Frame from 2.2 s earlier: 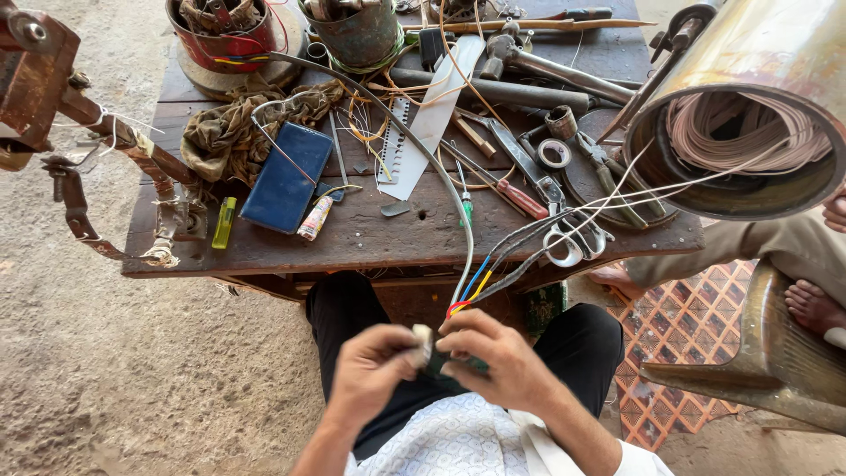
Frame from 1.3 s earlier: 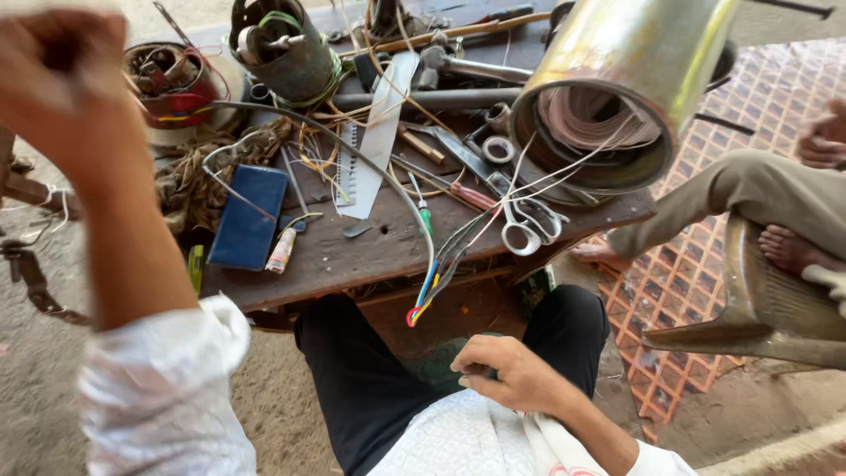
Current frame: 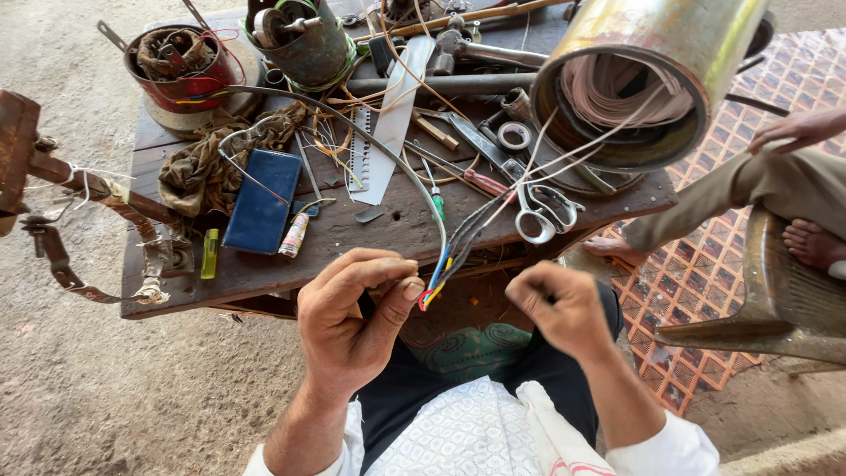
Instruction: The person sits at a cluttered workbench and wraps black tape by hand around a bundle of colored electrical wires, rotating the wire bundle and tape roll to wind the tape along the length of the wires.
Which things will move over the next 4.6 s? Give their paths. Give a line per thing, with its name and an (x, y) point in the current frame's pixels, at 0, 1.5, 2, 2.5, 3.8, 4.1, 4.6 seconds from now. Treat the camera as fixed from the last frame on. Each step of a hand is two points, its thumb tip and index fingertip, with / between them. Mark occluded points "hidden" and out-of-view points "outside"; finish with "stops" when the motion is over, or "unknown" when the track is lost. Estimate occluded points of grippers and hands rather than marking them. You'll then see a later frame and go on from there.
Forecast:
black electrical tape roll: (514, 135) (556, 294) (552, 300) (537, 311) (541, 277) (573, 224) (515, 266)
grey cable with bundle of colored wires: (436, 280) (436, 280) (436, 280) (436, 280) (436, 280) (446, 277) (453, 260)
left hand: (415, 283)/(405, 269) (535, 311)/(536, 272) (546, 328)/(529, 295) (511, 314)/(509, 281) (454, 317)/(422, 278) (454, 296)/(432, 225) (427, 285)/(424, 225)
right hand: (510, 290)/(515, 287) (547, 323)/(561, 295) (541, 323)/(552, 301) (543, 325)/(541, 293) (527, 314)/(534, 284) (547, 271)/(557, 239) (494, 306)/(500, 279)

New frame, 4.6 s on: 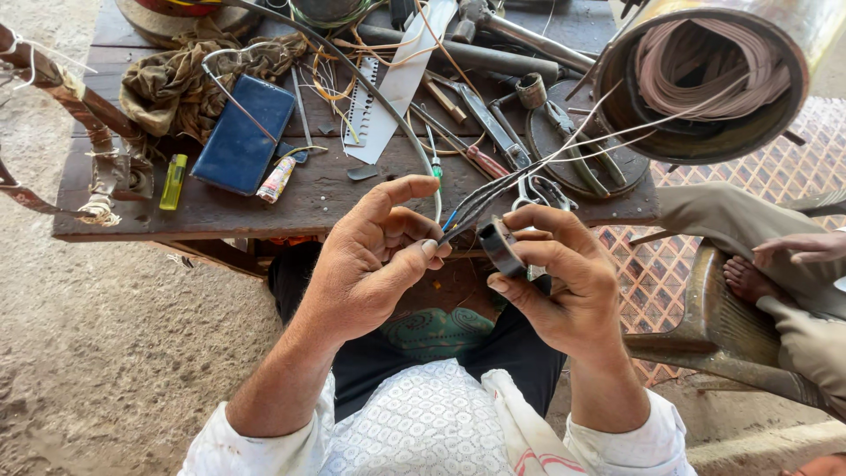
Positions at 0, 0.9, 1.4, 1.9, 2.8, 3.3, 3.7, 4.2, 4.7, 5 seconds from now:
black electrical tape roll: (502, 249) (449, 265) (451, 261) (452, 264) (433, 291) (404, 274) (393, 252) (432, 224) (448, 278) (457, 299)
grey cable with bundle of colored wires: (446, 230) (433, 244) (433, 247) (445, 233) (442, 239) (431, 235) (440, 233) (424, 241) (417, 253) (409, 236)
left hand: (427, 247)/(434, 184) (401, 227)/(418, 194) (414, 231)/(425, 199) (430, 248)/(437, 235) (407, 284)/(435, 250) (406, 285)/(421, 265) (418, 270)/(431, 260) (434, 274)/(433, 266) (423, 275)/(419, 263) (417, 266)/(416, 245)
right hand: (490, 280)/(502, 252) (454, 288)/(453, 263) (456, 283)/(454, 257) (456, 289)/(456, 264) (450, 318)/(459, 291) (438, 307)/(454, 211) (413, 291)/(454, 239) (402, 250)/(414, 203) (452, 261)/(427, 240) (457, 276)/(439, 261)

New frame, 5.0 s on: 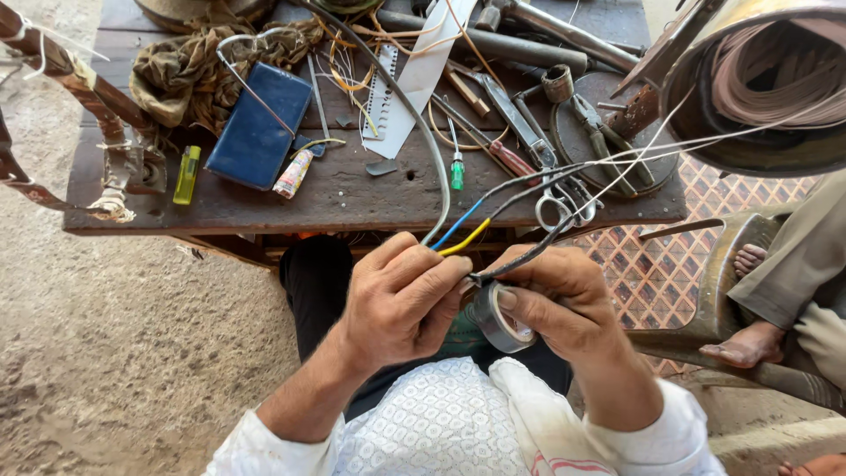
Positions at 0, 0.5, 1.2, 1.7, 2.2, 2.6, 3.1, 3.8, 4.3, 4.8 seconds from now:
black electrical tape roll: (504, 317) (485, 245) (515, 302) (491, 304) (517, 292) (534, 302) (502, 318) (515, 283) (535, 298) (542, 245)
grey cable with bundle of colored wires: (447, 246) (449, 258) (472, 242) (448, 229) (463, 233) (484, 225) (454, 220) (470, 220) (466, 206) (471, 232)
left hand: (465, 283)/(466, 262) (477, 302)/(484, 279) (491, 297)/(485, 281) (462, 294)/(477, 264) (487, 291)/(488, 270) (505, 292)/(505, 273) (466, 290)/(487, 261) (485, 280)/(489, 250) (493, 264)/(498, 247) (502, 290)/(514, 265)
right hand: (504, 292)/(483, 275) (490, 272)/(529, 248) (514, 292)/(507, 259) (520, 309)/(497, 272) (509, 282)/(496, 246) (530, 287)/(528, 257) (534, 321)/(508, 276) (515, 271)/(508, 237) (542, 270)/(520, 251) (527, 241)/(540, 202)

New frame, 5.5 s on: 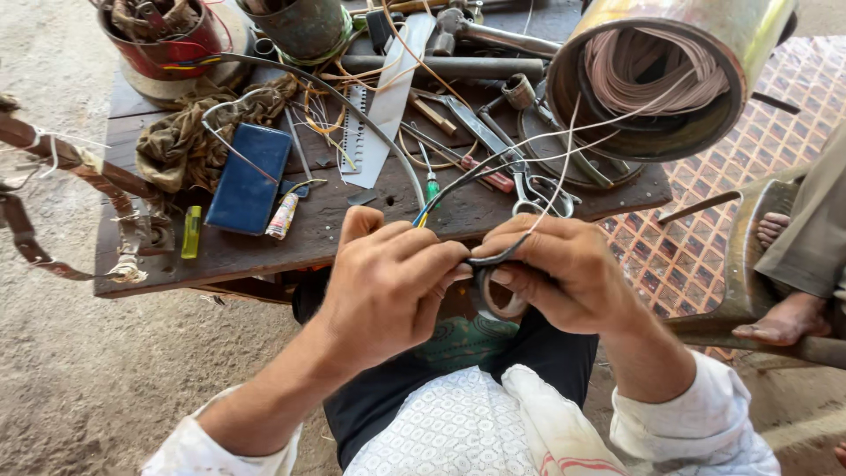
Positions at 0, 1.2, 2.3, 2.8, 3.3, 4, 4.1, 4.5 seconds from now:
black electrical tape roll: (498, 292) (460, 246) (486, 230) (491, 278) (470, 249) (509, 275) (505, 271) (465, 226)
grey cable with bundle of colored wires: (422, 222) (421, 220) (422, 222) (443, 226) (428, 220) (448, 211) (423, 201) (431, 212)
left hand: (459, 269)/(457, 257) (434, 261)/(436, 243) (456, 271)/(459, 249) (459, 268)/(463, 249) (457, 275)/(464, 250) (478, 257)/(474, 238) (462, 249)/(469, 224) (455, 255)/(459, 238)
right hand: (496, 276)/(486, 253) (468, 248)/(451, 218) (476, 238)/(475, 196) (495, 265)/(488, 245) (503, 269)/(485, 228) (504, 254)/(498, 237) (507, 239)/(491, 231) (493, 259)/(487, 216)

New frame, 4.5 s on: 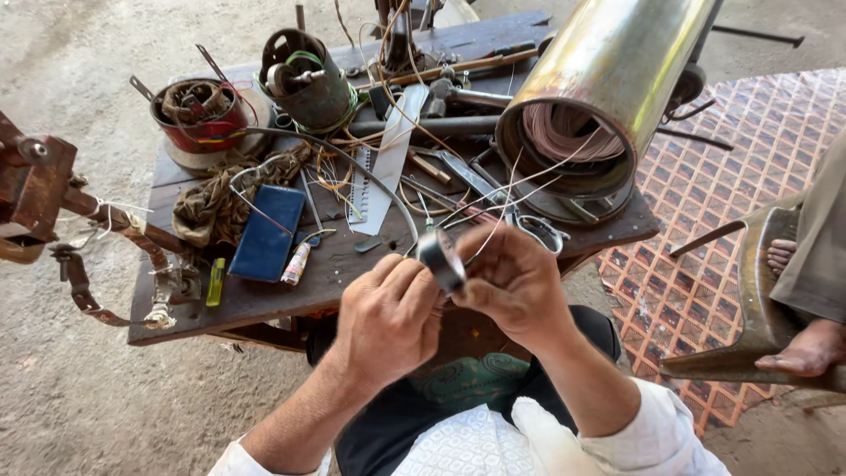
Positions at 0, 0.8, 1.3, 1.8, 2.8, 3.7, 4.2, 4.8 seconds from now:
black electrical tape roll: (443, 262) (455, 294) (484, 282) (502, 293) hidden (450, 264) (491, 282) (463, 241)
grey cable with bundle of colored wires: (414, 251) (415, 249) (423, 250) (417, 241) (405, 238) (415, 238) (415, 232) (407, 246)
left hand: (438, 289)/(439, 273) (431, 287)/(434, 251) (446, 287)/(443, 266) (457, 280)/(454, 265) (448, 270)/(445, 257) (443, 268)/(446, 253) (465, 267)/(458, 255) (460, 283)/(468, 250)
right hand: (467, 289)/(463, 253) (490, 292)/(460, 261) (472, 256)/(443, 251) (495, 272)/(474, 259) (456, 223)/(443, 206) (514, 267)/(479, 233) (496, 255)/(474, 242) (499, 255)/(484, 206)

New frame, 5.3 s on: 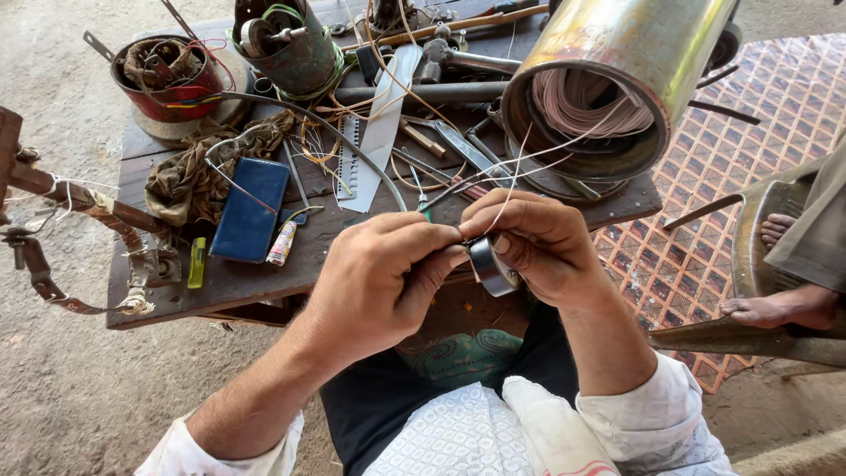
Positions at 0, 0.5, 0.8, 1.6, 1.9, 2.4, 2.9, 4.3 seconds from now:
black electrical tape roll: (492, 266) (466, 228) (483, 254) (512, 294) (521, 307) (444, 206) stops
grey cable with bundle of colored wires: (414, 214) (405, 222) (410, 217) (380, 183) (405, 217) (416, 283) (416, 283) (494, 363)
steel motor cylinder with windings: (611, 71) (611, 71) (611, 71) (611, 71) (611, 71) (611, 71) (611, 71) (720, 143)
left hand: (457, 256)/(452, 237) (449, 267)/(460, 236) (459, 261)/(457, 242) (441, 190)/(463, 159) (449, 217)/(450, 192) (292, 323)/(298, 309) (363, 331)/(341, 287) (506, 421)/(507, 396)
right hand: (496, 241)/(474, 231) (495, 258)/(471, 190) (483, 221)/(446, 215) (523, 249)/(507, 242) (494, 277)/(485, 282) (466, 225)/(468, 201) (535, 246)/(539, 242) (733, 209)/outside

